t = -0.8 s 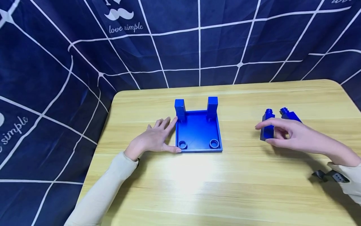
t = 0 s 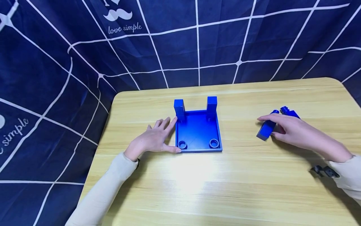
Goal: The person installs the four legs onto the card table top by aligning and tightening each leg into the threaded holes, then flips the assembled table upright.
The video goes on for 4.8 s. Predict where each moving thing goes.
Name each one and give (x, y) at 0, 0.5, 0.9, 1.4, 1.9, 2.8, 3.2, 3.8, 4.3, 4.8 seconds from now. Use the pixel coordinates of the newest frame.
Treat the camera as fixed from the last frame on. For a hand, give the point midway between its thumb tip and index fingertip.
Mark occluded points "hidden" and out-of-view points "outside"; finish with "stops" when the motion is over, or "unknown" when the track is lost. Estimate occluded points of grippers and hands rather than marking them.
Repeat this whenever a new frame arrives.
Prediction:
blue square table leg: (268, 126) (267, 125) (260, 124) (256, 124) (253, 125) (239, 127) (228, 126) (210, 130) (199, 133) (190, 131)
right hand: (272, 128) (275, 124) (271, 125) (267, 126) (261, 129) (249, 129) (237, 128) (219, 131) (206, 132) (197, 130)

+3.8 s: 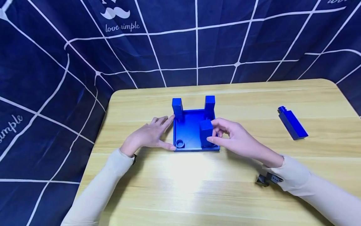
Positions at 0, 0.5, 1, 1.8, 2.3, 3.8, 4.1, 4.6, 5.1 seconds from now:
blue square table leg: (206, 133) (195, 135) (185, 133) (181, 133) stops
right hand: (214, 134) (201, 135) (193, 132) (188, 133) (187, 138) (185, 139) (185, 138) (184, 137) (187, 139)

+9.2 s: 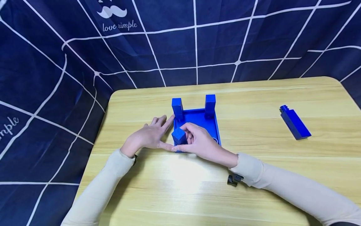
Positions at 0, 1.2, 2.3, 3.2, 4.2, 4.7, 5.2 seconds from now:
right hand: (182, 142) (180, 144) (187, 141) (186, 142) (183, 138) (186, 140) (196, 140)

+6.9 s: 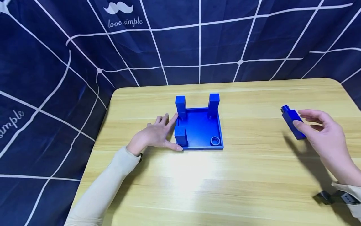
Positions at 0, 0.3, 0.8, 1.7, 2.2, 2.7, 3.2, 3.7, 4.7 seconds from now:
blue square table leg: (294, 122) (294, 122) (295, 123) (292, 121) (290, 120) (287, 119) (288, 119) (282, 110) (251, 131)
right hand: (303, 118) (306, 121) (302, 125) unknown

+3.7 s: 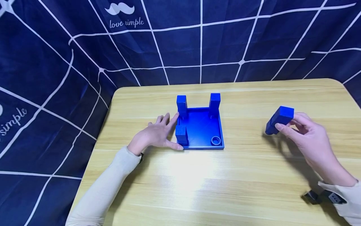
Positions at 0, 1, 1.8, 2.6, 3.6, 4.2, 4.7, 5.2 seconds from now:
blue square table leg: (280, 120) (250, 135) (225, 137) (223, 132) (218, 135) stops
right hand: (286, 123) (260, 132) (236, 133) (233, 138) (224, 135) (226, 136) (226, 137) (222, 137)

